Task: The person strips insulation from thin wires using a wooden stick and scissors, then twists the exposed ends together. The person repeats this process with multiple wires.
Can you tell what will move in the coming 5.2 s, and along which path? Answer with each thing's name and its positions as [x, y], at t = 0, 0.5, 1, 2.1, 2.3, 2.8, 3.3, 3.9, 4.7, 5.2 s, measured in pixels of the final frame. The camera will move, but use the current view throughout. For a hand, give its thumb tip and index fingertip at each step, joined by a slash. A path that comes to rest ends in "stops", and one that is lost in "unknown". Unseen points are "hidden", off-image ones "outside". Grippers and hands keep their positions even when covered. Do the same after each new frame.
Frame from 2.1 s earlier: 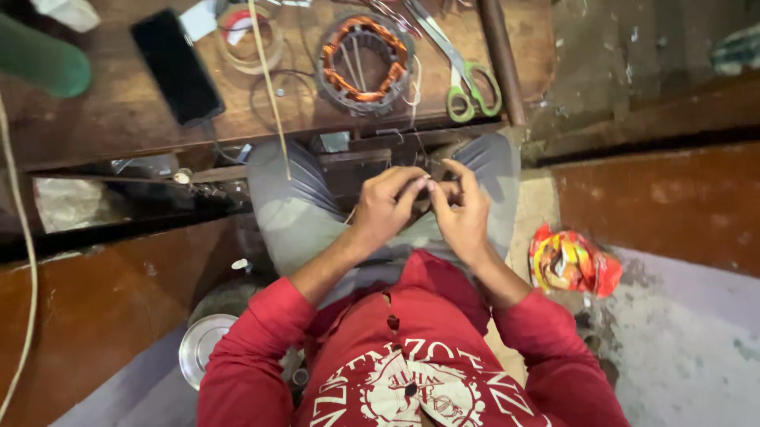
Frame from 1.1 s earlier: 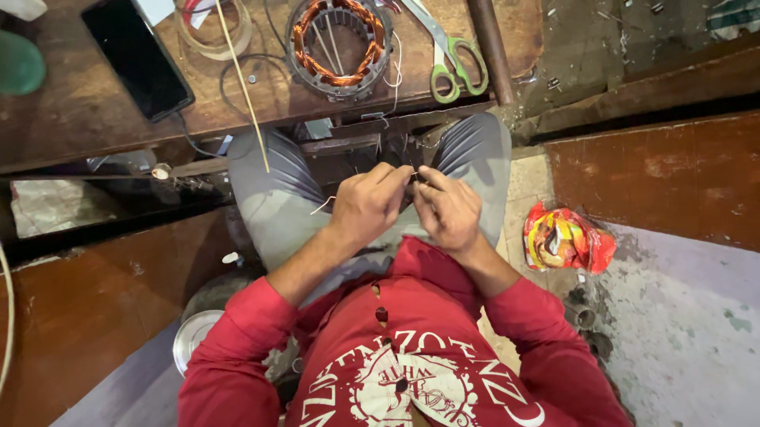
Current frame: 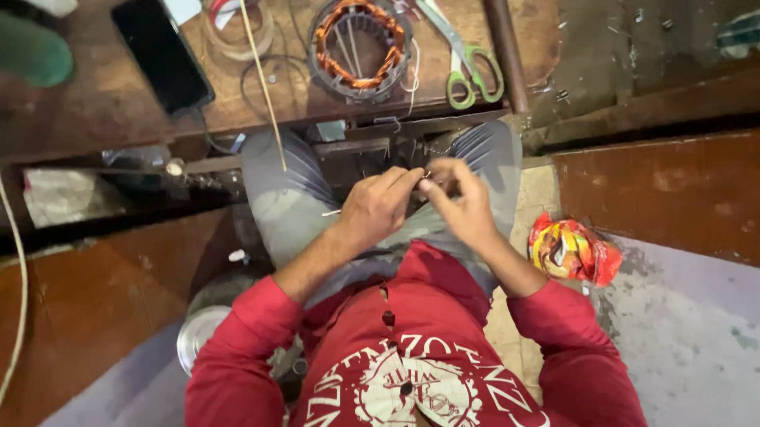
red wire with cream sleeve: [378, 197] [374, 196] [373, 190] [371, 196] [372, 195] [371, 189] [368, 187] [370, 169] [368, 182] [370, 192]
left hand: [408, 188]/[418, 166] [403, 188]/[417, 162] [402, 189]/[416, 163] [401, 191]/[415, 165] [399, 190]/[415, 165] [401, 188]/[414, 164] [411, 182]/[415, 167] [413, 185]/[411, 179] [414, 179]/[413, 162] [396, 179]/[404, 169]
right hand: [427, 178]/[435, 166] [423, 178]/[424, 176] [426, 181]/[434, 169] [419, 176]/[419, 171] [422, 182]/[422, 180] [421, 184]/[427, 171] [429, 185]/[424, 182] [427, 181]/[428, 174] [458, 116]/[458, 109] [417, 184]/[418, 165]

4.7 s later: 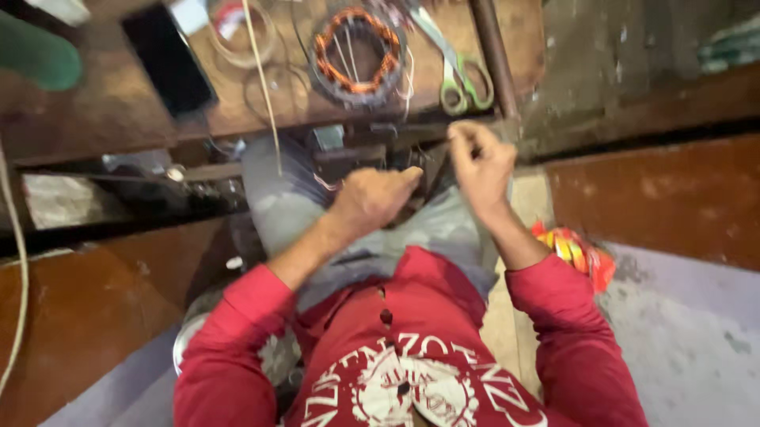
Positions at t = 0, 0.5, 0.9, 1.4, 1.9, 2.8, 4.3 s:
red wire with cream sleeve: [368, 186] [370, 196] [376, 198] [375, 197] [366, 208] [346, 186] [338, 167]
left hand: [413, 184]/[412, 166] [396, 184]/[403, 174] [395, 184]/[405, 175] [393, 184]/[403, 173] [340, 254]/[355, 240] [292, 201]/[303, 191] [289, 180]/[295, 167]
right hand: [455, 121]/[455, 114] [416, 188]/[417, 169] [414, 183]/[416, 182] [419, 176]/[417, 177] [409, 179]/[409, 173] [403, 175]/[404, 154] [398, 158]/[397, 148]

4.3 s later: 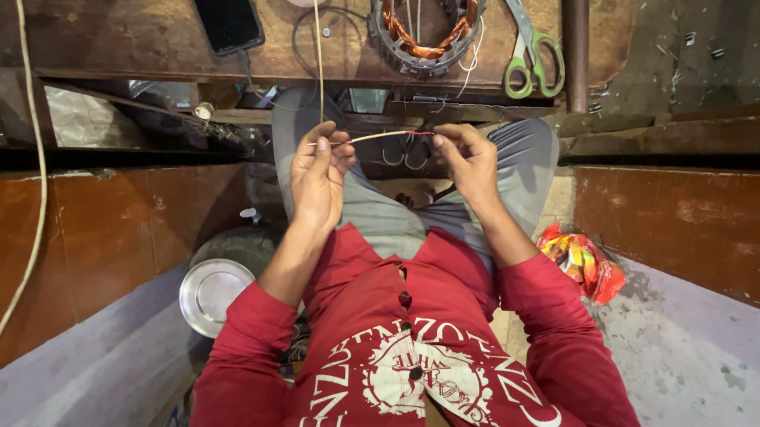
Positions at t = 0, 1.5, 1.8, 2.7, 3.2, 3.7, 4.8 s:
red wire with cream sleeve: [374, 136] [476, 169] [473, 166] outside hidden hidden hidden
grey wire with cream sleeve: hidden hidden hidden outside outside outside [402, 148]
left hand: [321, 140]/[330, 128] [455, 177]/[458, 164] [471, 146]/[485, 146] [445, 185]/[423, 147] [447, 195]/[447, 187] [449, 226]/[450, 220] [418, 133]/[431, 111]
right hand: [437, 140]/[438, 130] [487, 160]/[467, 158] [483, 165]/[474, 164] [528, 7]/outside outside outside [462, 130]/[457, 129]

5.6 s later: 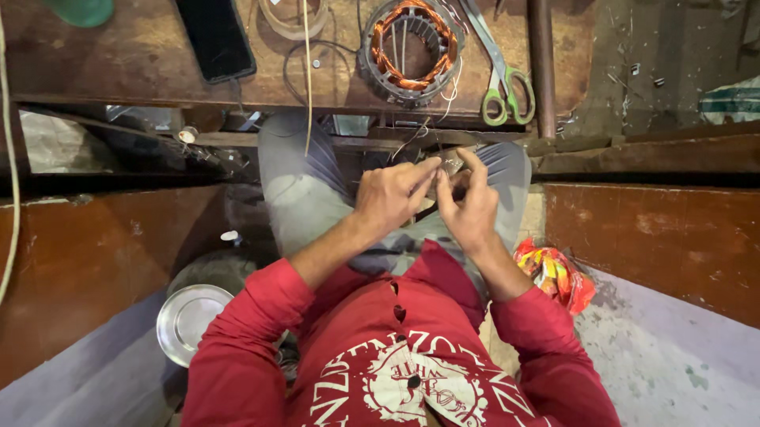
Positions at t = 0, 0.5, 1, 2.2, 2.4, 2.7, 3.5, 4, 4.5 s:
left hand: [433, 179]/[437, 161] [428, 169]/[431, 157] [428, 189]/[436, 169] [417, 195]/[436, 167] [417, 199]/[436, 167] [415, 191]/[434, 167] [413, 192]/[433, 169] [416, 190]/[437, 169] [432, 187]/[434, 169]
right hand: [441, 173]/[465, 150] [444, 177]/[455, 169] [440, 185]/[448, 186] [444, 181]/[450, 173] [440, 178]/[441, 174] [441, 179]/[443, 177] stops

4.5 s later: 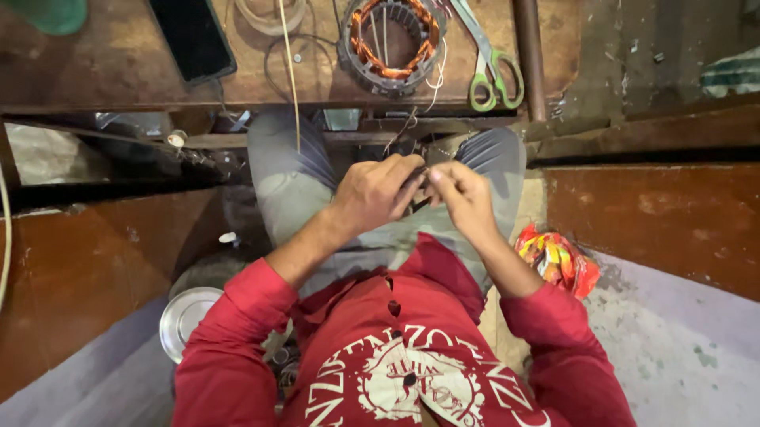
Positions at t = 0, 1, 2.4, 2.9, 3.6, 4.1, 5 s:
grey wire with cream sleeve: [382, 185] [382, 163] [377, 188] [372, 194] [338, 159] [327, 166] [334, 147]
left hand: [418, 179]/[420, 161] [422, 173]/[421, 166] [392, 180]/[407, 158] [333, 241]/[351, 230] [264, 156]/[275, 149] [263, 161]/[270, 164] [265, 139]/[272, 129]
right hand: [434, 170]/[428, 173] [434, 172]/[437, 164] [419, 170]/[419, 160] [414, 167]/[415, 162] [402, 156]/[398, 167] [406, 161]/[408, 143] [403, 148]/[400, 158]

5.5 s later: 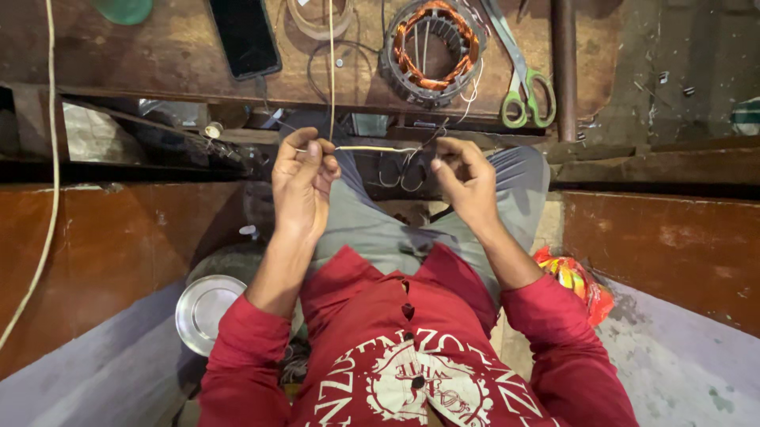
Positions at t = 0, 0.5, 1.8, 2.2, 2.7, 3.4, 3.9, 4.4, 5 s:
grey wire with cream sleeve: [368, 148] [368, 147] [448, 179] [455, 160] [464, 153] [500, 9] hidden hidden hidden
red and white wire: hidden hidden hidden hidden hidden hidden outside outside [329, 185]
left hand: [312, 144]/[312, 132] [307, 143]/[313, 130] [439, 238]/[418, 230] [459, 259]/[445, 238] [450, 173]/[452, 162] [398, 172]/[409, 179] [406, 171]/[416, 177] [412, 191]/[414, 203] [318, 149]/[343, 154]
right hand: [437, 161]/[438, 145] [423, 157]/[425, 150] [445, 193]/[435, 199] [460, 159]/[447, 161] [472, 163]/[465, 161] [497, 15]/[503, 2] outside [526, 44]/[524, 50] [428, 41]/[442, 12]

